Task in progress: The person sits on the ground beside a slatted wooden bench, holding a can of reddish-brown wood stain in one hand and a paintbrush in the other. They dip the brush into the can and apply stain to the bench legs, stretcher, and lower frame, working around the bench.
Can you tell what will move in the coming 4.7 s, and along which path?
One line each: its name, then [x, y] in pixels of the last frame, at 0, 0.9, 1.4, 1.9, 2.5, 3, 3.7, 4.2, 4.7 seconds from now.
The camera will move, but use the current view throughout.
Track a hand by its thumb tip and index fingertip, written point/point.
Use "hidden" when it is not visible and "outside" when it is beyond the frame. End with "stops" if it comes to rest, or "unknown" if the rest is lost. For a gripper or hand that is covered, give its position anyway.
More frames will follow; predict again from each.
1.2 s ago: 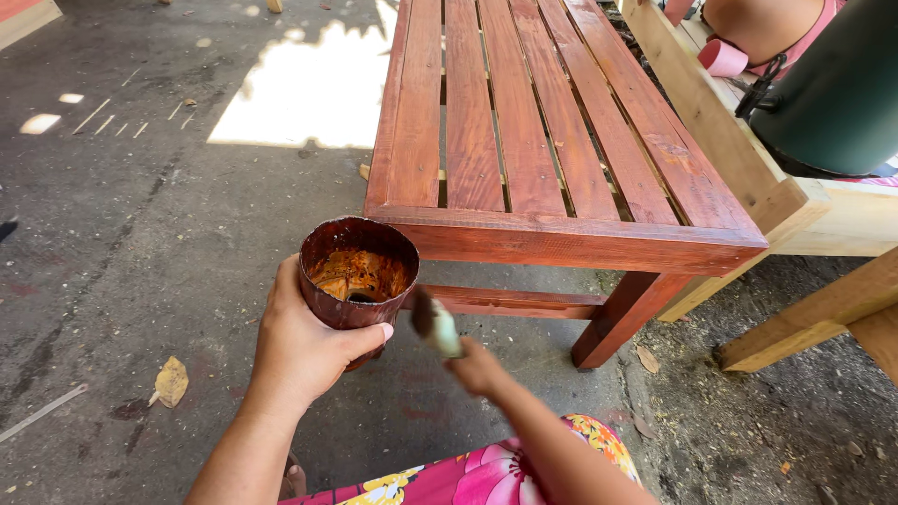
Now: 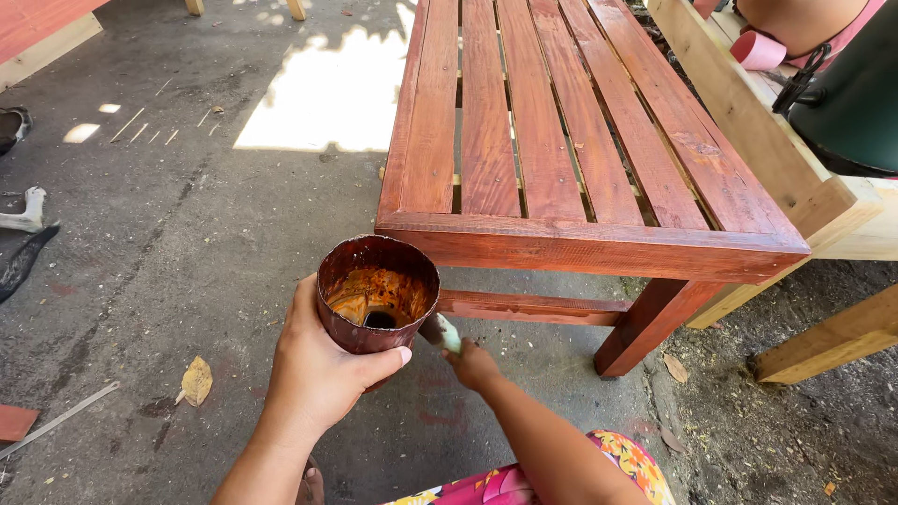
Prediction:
reddish-brown stain can: [377, 300] [401, 308] [423, 298] [430, 295] [423, 304] [428, 304] [416, 308] [413, 307] [424, 302]
paintbrush with pale green handle: [443, 334] [610, 356] [571, 340] [584, 350] [558, 336] [507, 334] [560, 337] [543, 346] [520, 338]
left hand: [402, 349]/[342, 274] [426, 357]/[368, 277] [444, 347]/[389, 267] [451, 343]/[398, 265] [444, 354]/[390, 275] [450, 358]/[396, 277] [441, 359]/[384, 278] [436, 361]/[378, 277] [447, 353]/[392, 273]
right hand: [441, 346]/[464, 339] [600, 371]/[620, 391] [552, 350]/[568, 352] [558, 355]/[561, 356] [532, 338]/[538, 343] [517, 356]/[529, 340] [567, 360]/[572, 342] [547, 369]/[557, 358] [535, 363]/[545, 345]

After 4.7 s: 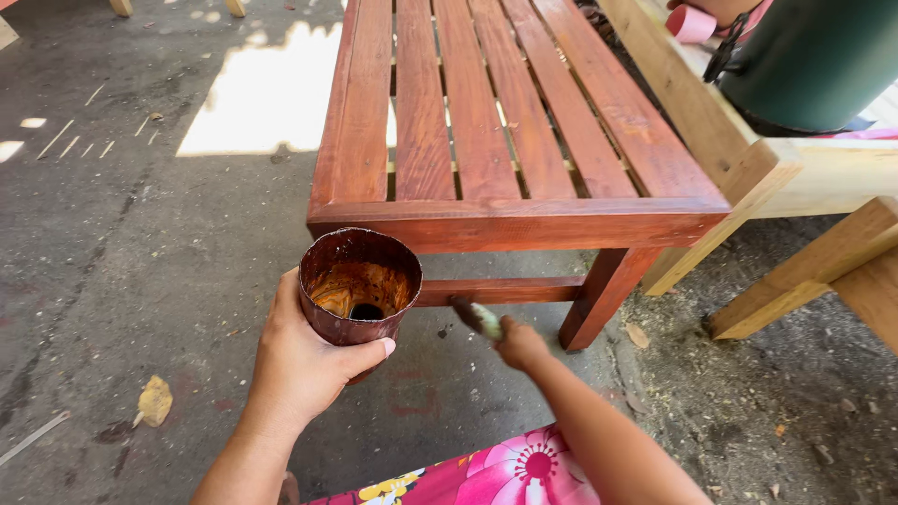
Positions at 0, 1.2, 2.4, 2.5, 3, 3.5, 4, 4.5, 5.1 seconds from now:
reddish-brown stain can: [359, 292] [341, 294] [342, 297] [341, 297] [351, 290] [349, 289] [341, 293] stops
paintbrush with pale green handle: [483, 321] [473, 316] [561, 327] [549, 319] [505, 321] [528, 320] [487, 329] [517, 324] [562, 314]
left hand: [386, 340]/[324, 266] [368, 343]/[304, 269] [370, 346]/[305, 269] [368, 344]/[305, 271] [378, 337]/[314, 266] [376, 338]/[315, 265] [369, 340]/[306, 268] stops
right hand: [499, 344]/[507, 325] [478, 338]/[484, 317] [546, 341]/[552, 340] [513, 369]/[514, 363] [506, 342]/[520, 327] [513, 330]/[514, 331] [483, 341]/[487, 341] [512, 334]/[513, 343] [546, 326]/[565, 328]

